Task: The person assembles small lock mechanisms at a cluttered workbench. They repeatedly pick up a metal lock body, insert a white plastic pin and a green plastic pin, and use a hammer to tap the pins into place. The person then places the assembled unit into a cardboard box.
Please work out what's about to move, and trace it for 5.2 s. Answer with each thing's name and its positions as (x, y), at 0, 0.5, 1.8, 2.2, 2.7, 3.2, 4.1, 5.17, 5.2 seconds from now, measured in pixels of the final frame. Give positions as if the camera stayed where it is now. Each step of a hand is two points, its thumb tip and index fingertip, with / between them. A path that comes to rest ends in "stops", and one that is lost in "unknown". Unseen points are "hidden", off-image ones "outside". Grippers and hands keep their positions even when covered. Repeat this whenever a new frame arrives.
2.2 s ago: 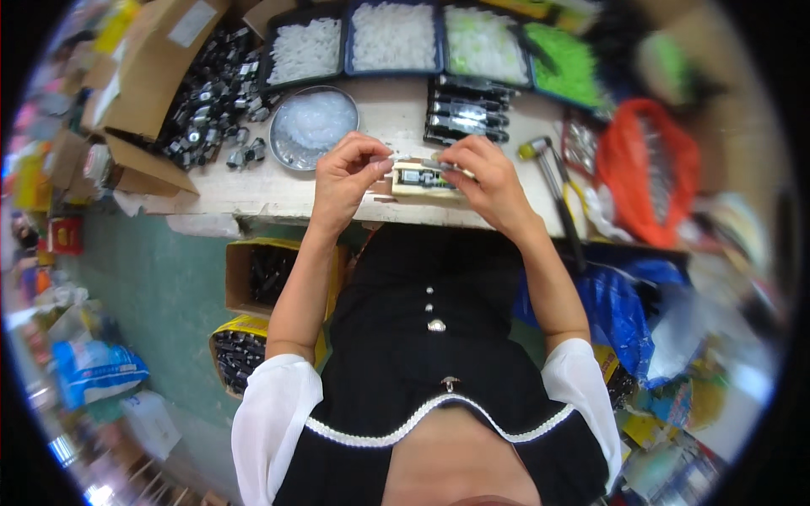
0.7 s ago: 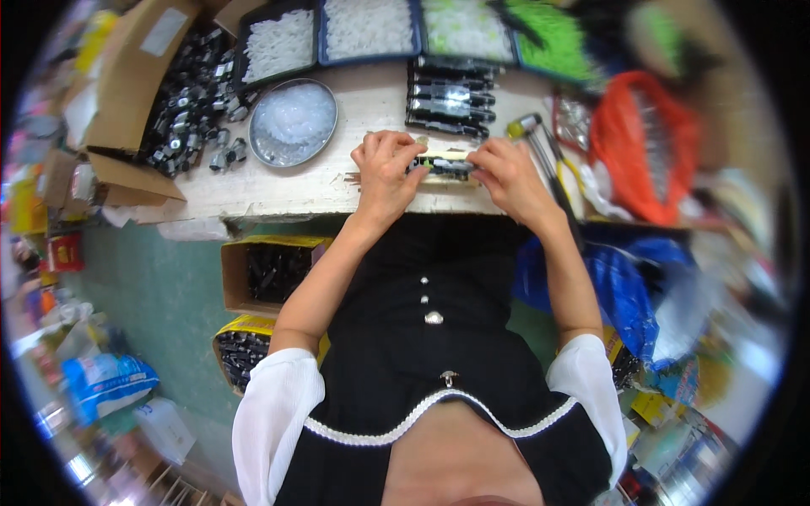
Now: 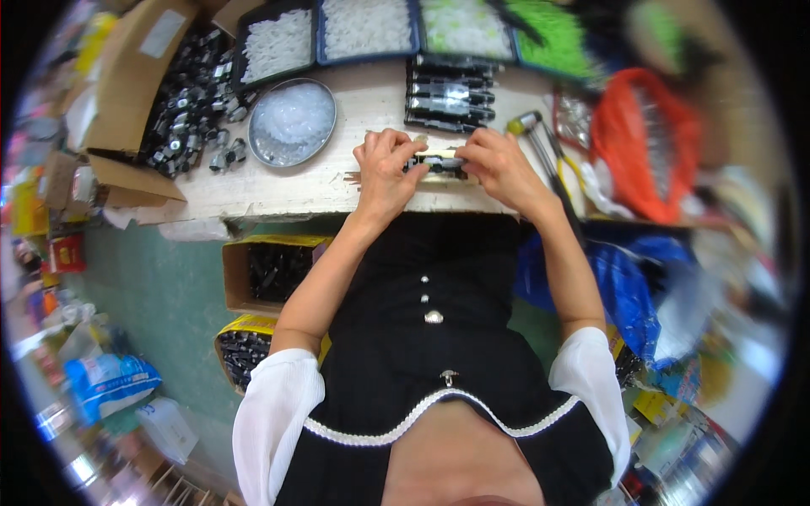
black plastic lock cover: (518, 23) (518, 23) (518, 23) (518, 23) (518, 23) (518, 23) (518, 23) (467, 113) (455, 115)
left hand: (424, 170)/(424, 149) (421, 170)/(422, 151) (422, 169)/(421, 157) (421, 169)/(421, 160) (421, 169)/(422, 166) (421, 169)/(422, 167) (420, 171)/(419, 170) (430, 175)/(428, 149) (436, 180)/(435, 152)
right hand: (469, 169)/(462, 157) (462, 171)/(457, 160) (464, 169)/(459, 160) (464, 169)/(458, 159) (465, 169)/(457, 159) (480, 172)/(463, 166) (474, 158)/(465, 150) (450, 132)/(450, 112) (440, 134)/(441, 119)

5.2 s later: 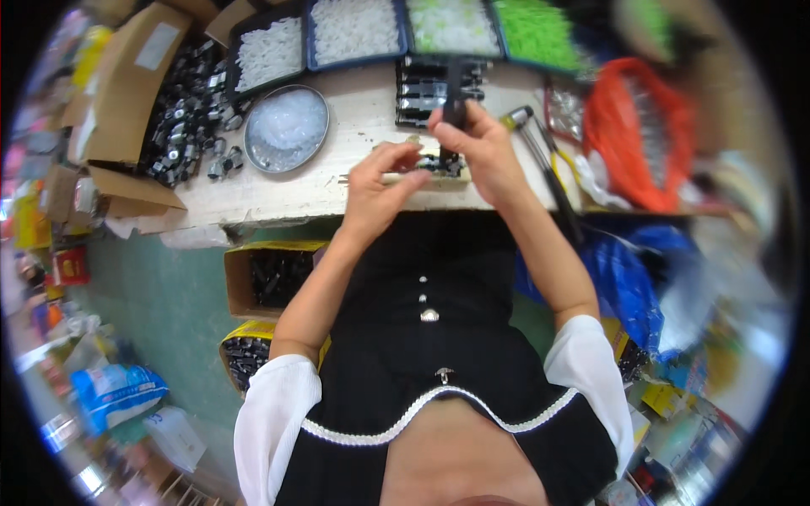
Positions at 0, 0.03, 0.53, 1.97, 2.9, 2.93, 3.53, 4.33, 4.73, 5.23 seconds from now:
yellow-faced hammer: (544, 167) (544, 167) (544, 167) (544, 167) (526, 178) (523, 181) (505, 187) (497, 185) (470, 164) (448, 162)
black plastic lock cover: (453, 111) (441, 113) (429, 158) (411, 162) (422, 163) stops
left hand: (422, 175)/(419, 149) (428, 180)/(426, 151) (405, 171)/(414, 154) (380, 176)/(382, 148) (380, 177)/(420, 166) (380, 177)/(420, 165) (382, 172)/(423, 168) (386, 166)/(406, 132) (387, 176)/(393, 123) (374, 184)/(350, 136)
right hand: (438, 130)/(438, 111) (429, 133)/(430, 118) (431, 171)/(421, 148) (409, 175)/(408, 151) (504, 159)/(503, 142) (499, 163)/(498, 146) (468, 167)/(476, 163) (454, 166)/(455, 144) (425, 150)/(433, 147) (399, 146)/(402, 137)

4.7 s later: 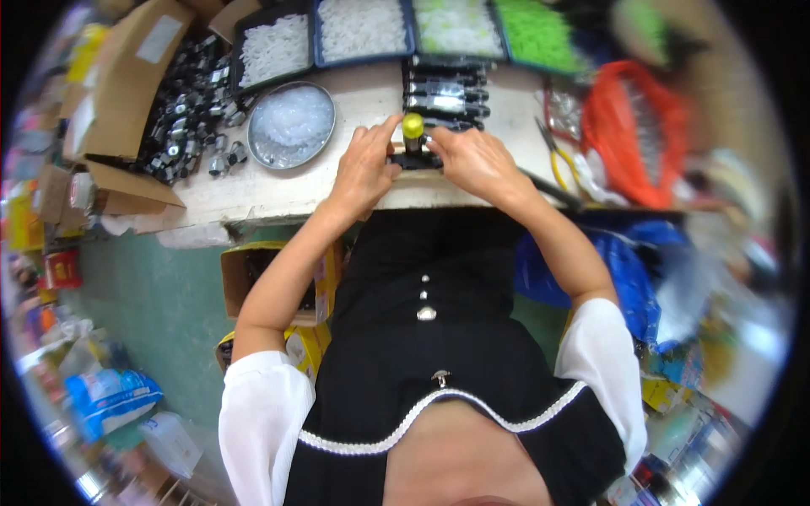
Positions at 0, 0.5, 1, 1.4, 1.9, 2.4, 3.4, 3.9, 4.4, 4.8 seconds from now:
yellow-faced hammer: (478, 159) (460, 156) (514, 172) (540, 162) (533, 154) (536, 154) (537, 147) stops
black lock body with metal end: (424, 161) (424, 161) (438, 160) (448, 87) (457, 72) (451, 73) stops
black plastic lock cover: (424, 159) (424, 159) (439, 158) (446, 88) (455, 73) hidden hidden hidden hidden hidden
metal latch head: hidden hidden hidden hidden hidden (232, 173) (250, 158) (259, 167) (254, 171) (252, 166)
left hand: (393, 171)/(401, 119) (382, 179)/(360, 130) (413, 169)/(425, 139) (430, 100)/(438, 83) (434, 85)/(439, 72) (237, 162)/(232, 155) (260, 159)/(251, 154) (263, 167)/(258, 156) (258, 165)/(255, 159) (258, 162)/(254, 154)
right hand: (433, 145)/(441, 143) (410, 140)/(413, 132) (483, 147)/(483, 132) (533, 149)/(529, 127) (521, 140)/(520, 117) (526, 137)/(525, 115) (531, 59)/(536, 40) outside outside unknown

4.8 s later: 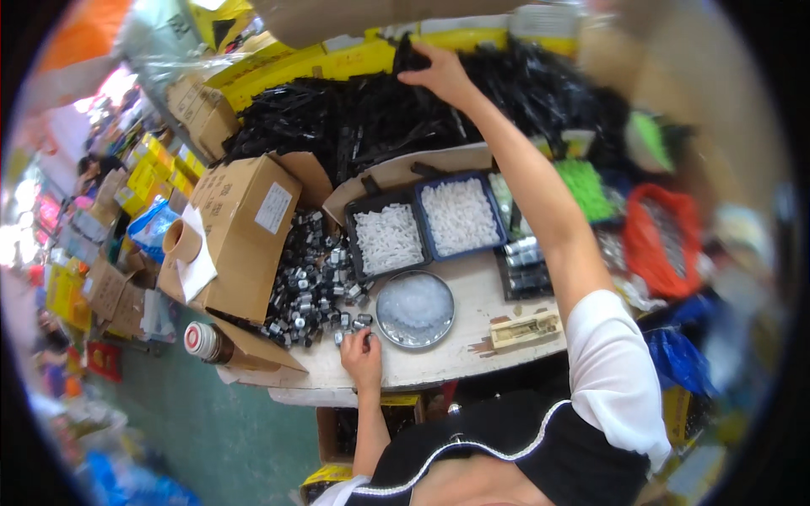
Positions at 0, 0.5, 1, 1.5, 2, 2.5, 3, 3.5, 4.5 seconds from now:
metal latch head: (366, 340) (367, 345) (356, 344) (354, 349) (433, 343) (498, 338) (510, 332) stops
bunch of black plastic housings: (410, 58) (442, 218) (471, 212) stops
black plastic lock housing: hidden hidden (493, 174) (592, 270) (540, 320) (526, 329) (534, 328) stops
white plastic pin: hidden hidden hidden hidden hidden hidden hidden (443, 248) (443, 225)
left hand: (374, 338)/(370, 331) (372, 342)/(367, 335) (362, 338)/(357, 333) (344, 341)/(339, 335) (411, 335)/(409, 327) (477, 334)/(473, 330) (492, 327)/(489, 325) (449, 254)/(443, 246) (446, 232)/(443, 220)
right hand: (401, 78)/(406, 45) (460, 230)/(442, 228) (481, 195)/(469, 185) (573, 276)/(581, 264) (517, 330)/(512, 317) (503, 345)/(499, 321) (519, 328)/(516, 324) (576, 275)/(573, 269) (608, 247)/(607, 241)

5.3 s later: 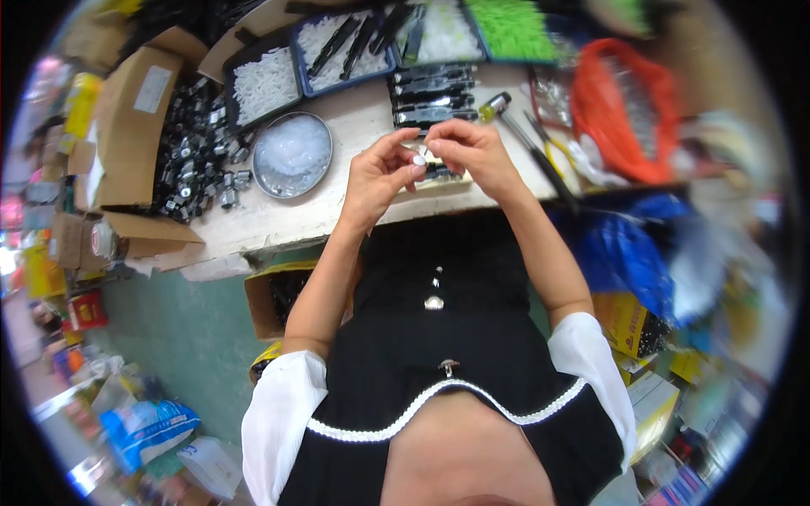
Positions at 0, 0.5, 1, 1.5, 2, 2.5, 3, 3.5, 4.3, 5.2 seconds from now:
small metal spring: (424, 145) (423, 155) (418, 158) (414, 157) (411, 171) hidden hidden hidden hidden hidden
white plastic pin: hidden hidden hidden hidden hidden hidden (432, 39) (446, 80) (432, 160) (411, 172)
left hand: (422, 169)/(418, 133) (421, 170)/(414, 133) (419, 169)/(414, 134) (410, 164)/(411, 149) (394, 169)/(395, 159) (406, 175)/(402, 161) (440, 64)/(435, 56) (440, 79)/(443, 75) (426, 164)/(432, 153) (404, 188)/(405, 165)
right hand: (432, 145)/(427, 143) (428, 153)/(424, 154) (423, 159)/(420, 158) (418, 157)/(419, 149) (418, 168)/(418, 165) (434, 148)/(432, 143) (489, 144)/(488, 140) (488, 117)/(487, 120) (438, 147)/(441, 146) (424, 175)/(423, 171)

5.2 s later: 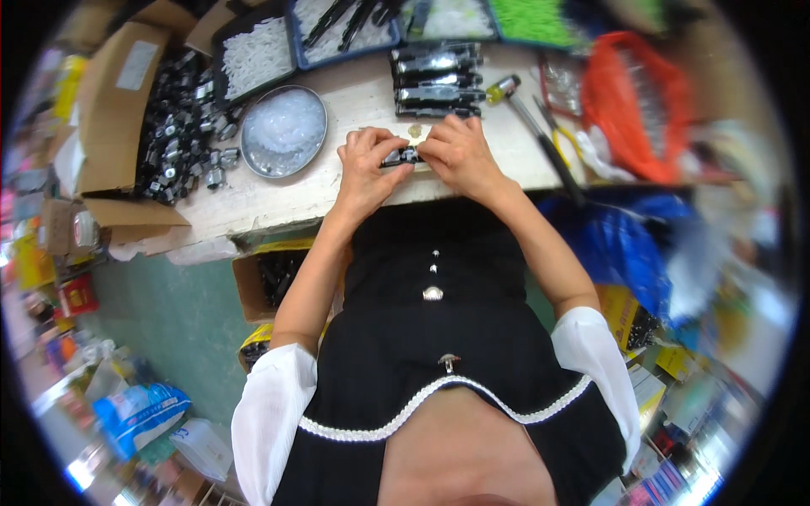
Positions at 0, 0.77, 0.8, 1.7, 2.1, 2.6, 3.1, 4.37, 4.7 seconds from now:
green plastic pin: hidden hidden hidden (514, 9) (495, 80) (457, 124) (450, 131) (436, 137) (430, 135)
small metal pin: hidden hidden hidden (557, 79) (526, 77) (465, 112) (454, 116) (433, 128) (438, 134)
left hand: (403, 168)/(405, 145) (452, 123)/(447, 109) (466, 108)/(460, 94) (516, 14)/(512, 7) (487, 74)/(493, 69) (453, 131)/(451, 115) (447, 136)/(446, 124) (429, 147)/(430, 132) (421, 142)/(421, 127)
right hand: (425, 156)/(424, 152) (525, 110)/(524, 103) (536, 106)/(535, 100) (559, 88)/(555, 80) (532, 79)/(528, 72) (470, 95)/(465, 89) (455, 97)/(452, 94) (437, 123)/(433, 116) (446, 140)/(445, 129)

